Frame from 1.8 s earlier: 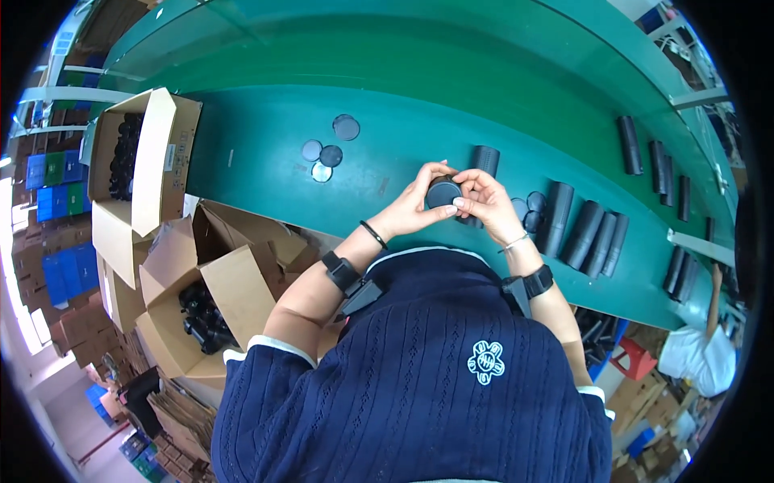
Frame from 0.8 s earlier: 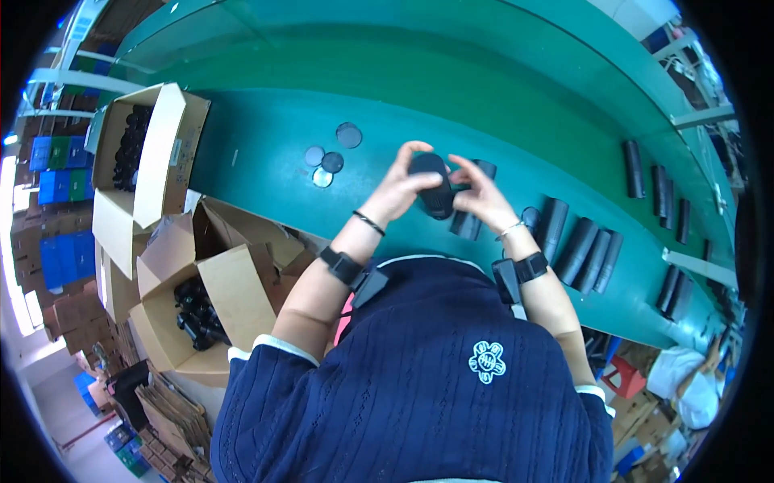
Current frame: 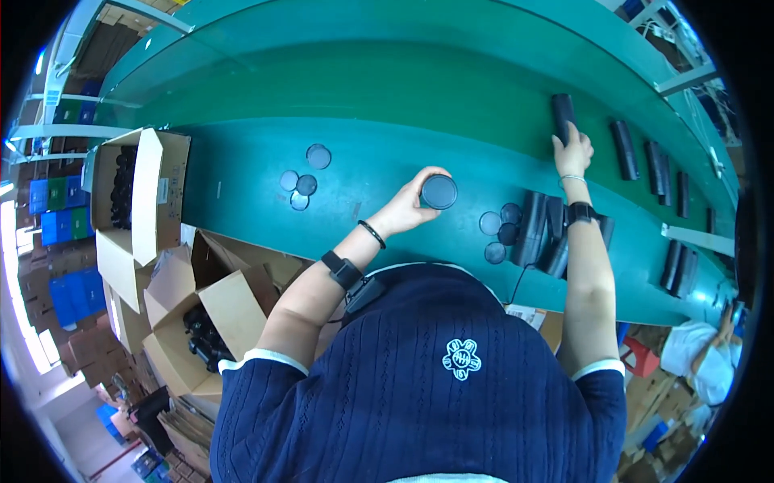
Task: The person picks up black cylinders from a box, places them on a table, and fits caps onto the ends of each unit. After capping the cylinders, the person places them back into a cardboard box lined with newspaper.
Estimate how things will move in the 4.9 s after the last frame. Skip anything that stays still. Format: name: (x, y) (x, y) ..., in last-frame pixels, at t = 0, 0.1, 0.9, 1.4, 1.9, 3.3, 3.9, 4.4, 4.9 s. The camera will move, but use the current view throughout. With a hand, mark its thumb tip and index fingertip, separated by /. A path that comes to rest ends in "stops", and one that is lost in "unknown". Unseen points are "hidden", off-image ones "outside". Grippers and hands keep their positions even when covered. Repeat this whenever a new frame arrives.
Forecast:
black cylinder: (564, 118) (582, 138) stops
black cylinder: (438, 192) (436, 195) (454, 148) (540, 128) stops
black cylinder: (530, 227) (530, 227) (530, 227) (528, 230) (447, 206) (432, 189) (443, 192) (415, 204) (402, 201)
left hand: (443, 215)/(450, 175) (443, 217)/(450, 178) (411, 144)/(414, 137) (416, 171)/(422, 165) (444, 214)/(444, 176) (435, 209)/(434, 172) (445, 214)/(442, 176) (441, 222)/(443, 187) (425, 221)/(436, 195)
right hand: (553, 139)/(566, 124) (509, 147)/(506, 139) (457, 184)/(471, 141) (531, 198)/(564, 166) (445, 223)/(455, 176) (426, 208)/(437, 168) (435, 207)/(448, 170) (455, 216)/(454, 185) (448, 221)/(445, 198)

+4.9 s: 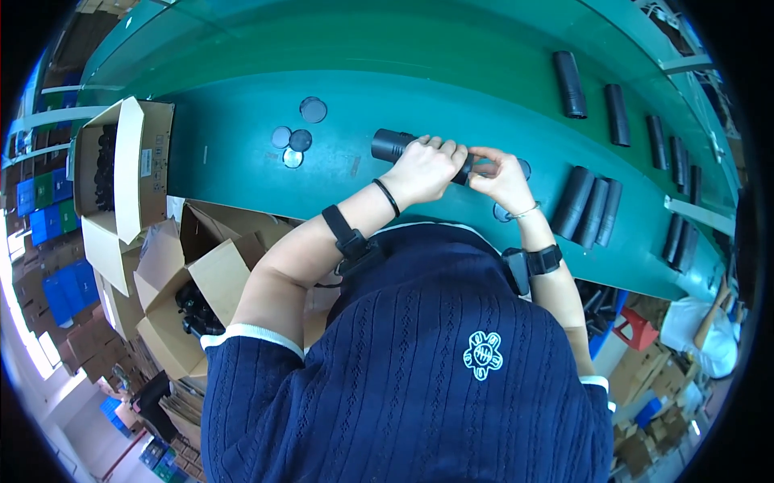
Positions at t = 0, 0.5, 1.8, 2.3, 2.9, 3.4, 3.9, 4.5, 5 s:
black cylinder: (421, 156) (419, 156) (440, 160) (415, 161) (413, 160) (445, 154) (422, 161) (415, 156) (444, 159)
round black cap: hidden hidden (464, 153) hidden hidden (463, 143) hidden hidden (458, 123)
left hand: (445, 178)/(458, 149) (444, 178)/(455, 148) (450, 179)/(442, 151) (435, 180)/(437, 154) (431, 180)/(434, 154) (449, 176)/(444, 142) (443, 181)/(441, 151) (431, 173)/(437, 151) (459, 157)/(448, 132)
right hand: (472, 177)/(467, 154) (471, 173)/(466, 151) (461, 172)/(459, 138) (460, 175)/(455, 151) (466, 170)/(458, 153) (449, 171)/(449, 133) (465, 171)/(456, 144) (457, 172)/(451, 152) (454, 173)/(457, 129)

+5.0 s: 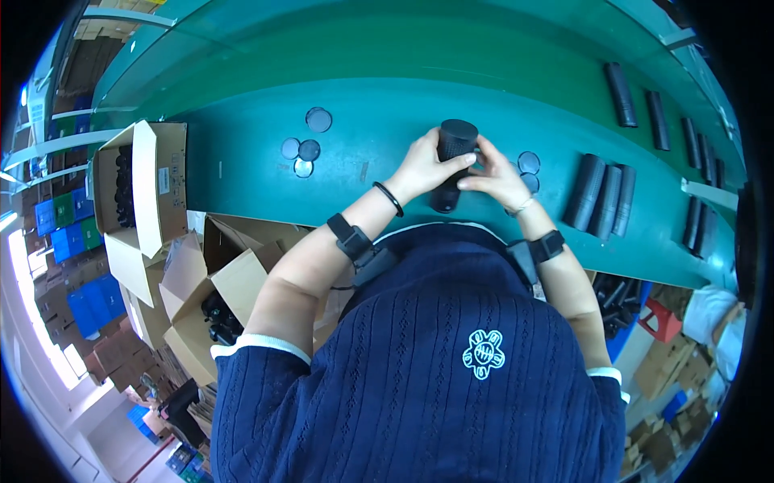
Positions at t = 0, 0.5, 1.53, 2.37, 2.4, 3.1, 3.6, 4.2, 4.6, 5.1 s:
black cylinder: (451, 165) (453, 169) (468, 172) (423, 147) (424, 147) (466, 154) (460, 162) (456, 161) stops
round black cap: (458, 129) (452, 140) (447, 210) stops
round black cap: hidden hidden hidden (511, 173) (511, 170) (523, 148) (490, 162) (490, 158) (488, 159) (479, 160)
left hand: (468, 160)/(455, 135) (468, 164)/(451, 136) (477, 189)/(470, 148) (427, 134)/(409, 104) (431, 139)/(413, 107) (478, 182)/(474, 132) (482, 186)/(482, 140) (490, 180)/(481, 140) (487, 172)/(479, 141) (479, 171)/(477, 141)
right hand: (465, 177)/(465, 131) (449, 179)/(456, 132) (467, 201)/(478, 135) (511, 184)/(512, 161) (510, 177)/(511, 156) (545, 148)/(517, 122) (484, 183)/(486, 142) (487, 184)/(488, 147) (485, 182)/(483, 145) (475, 178)/(474, 145)

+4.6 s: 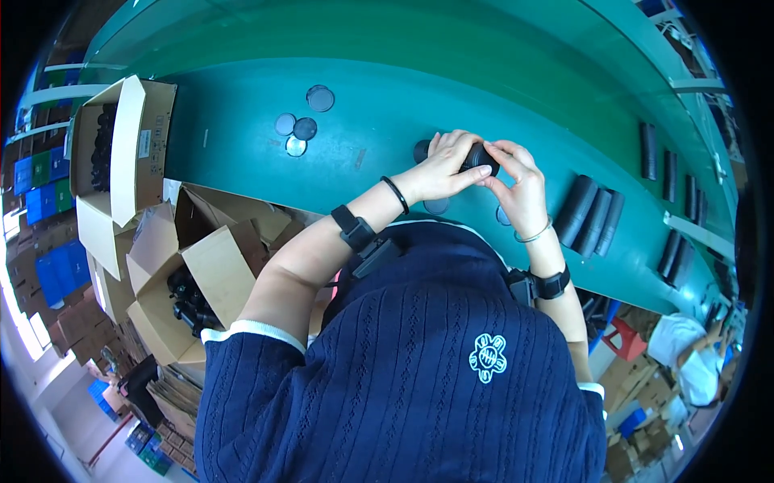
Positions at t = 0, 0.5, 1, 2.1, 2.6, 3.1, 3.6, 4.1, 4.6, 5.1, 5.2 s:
black cylinder: (455, 157) (453, 155) (452, 153) (311, 179) (339, 162) (451, 179) (470, 169) (462, 167) stops
round black cap: (489, 159) (480, 160) (472, 161) hidden hidden hidden hidden hidden hidden hidden hidden
round black cap: (305, 128) (305, 128) (305, 128) (300, 129) (345, 127) (485, 166) (497, 177) (491, 174) stops
left hand: (486, 172)/(480, 141) (478, 170)/(479, 142) (476, 176)/(471, 126) (339, 191)/(322, 158) (356, 181)/(354, 137) (455, 213)/(474, 171) (478, 197)/(487, 151) (491, 197)/(487, 151) stops
right hand: (483, 181)/(487, 145) (474, 176)/(478, 144) (478, 157)/(471, 140) (323, 135)/(311, 120) (373, 143)/(365, 111) (510, 157)/(474, 142) (492, 193)/(502, 151) (492, 195)/(494, 159) stops

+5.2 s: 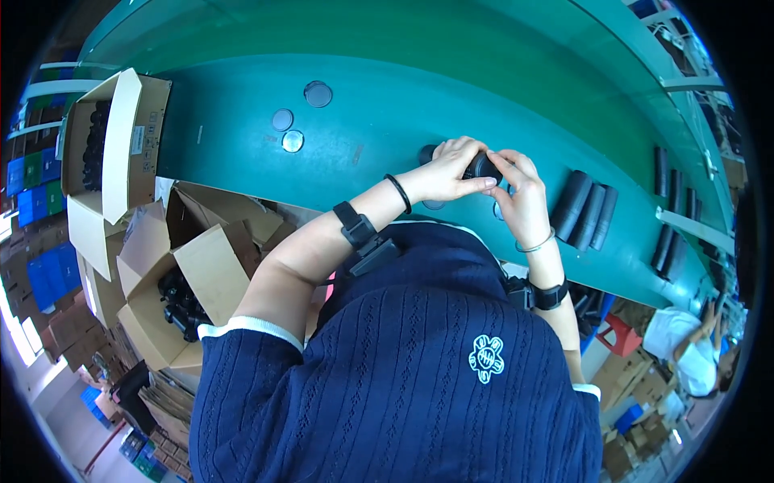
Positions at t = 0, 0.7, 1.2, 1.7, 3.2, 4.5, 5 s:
black cylinder: (460, 163) (457, 161) (459, 162) (456, 156) (645, 128) stops
black cylinder: (571, 205) (571, 205) (571, 205) (571, 205) (575, 201) (466, 149) (466, 145)
round black cap: (491, 167) (488, 166) (482, 165) (466, 165) hidden hidden hidden
left hand: (492, 187)/(485, 150) (488, 185)/(482, 148) (481, 181)/(480, 149) (475, 180)/(471, 132) (464, 119)/(470, 122) (461, 157)/(459, 115) (463, 177)/(465, 131)
right hand: (490, 190)/(491, 154) (488, 190)/(487, 153) (482, 182)/(481, 150) (471, 159)/(463, 143) (552, 199)/(587, 183) (459, 187)/(466, 130) (458, 176)/(468, 124)

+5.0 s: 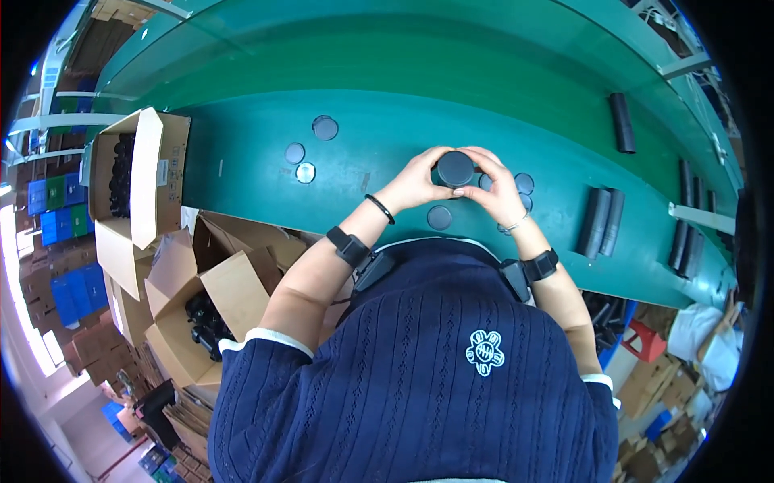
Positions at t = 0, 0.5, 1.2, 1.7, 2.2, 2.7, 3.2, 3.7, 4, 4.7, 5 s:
black cylinder: (455, 170) (463, 170) (536, 113) (607, 109) stops
black cylinder: (594, 222) (594, 222) (594, 222) (598, 211) (500, 168) (455, 174) (499, 108) (574, 92) stops
black cylinder: (612, 222) (612, 222) (612, 222) (612, 222) (612, 222) (612, 222) (612, 222) (601, 204) (527, 171) (448, 180) (444, 163)
left hand: (460, 199)/(460, 154) (471, 193)/(468, 157) (449, 147)/(436, 129) (407, 155)/(411, 153) (495, 204)/(501, 156) (467, 209)/(471, 166) (450, 132)/(448, 113) (426, 147)/(432, 143) (499, 185)/(503, 154) (459, 204)/(460, 162) (432, 163)/(446, 142)
right hand: (455, 199)/(460, 148) (458, 193)/(468, 153) (516, 149)/(539, 125) (590, 179)/(613, 168) (503, 197)/(511, 156) (473, 184)/(465, 166) (496, 150)/(510, 117) (592, 184)/(620, 174) (518, 195)/(540, 159) (461, 189)/(462, 168) (460, 197)/(465, 151)

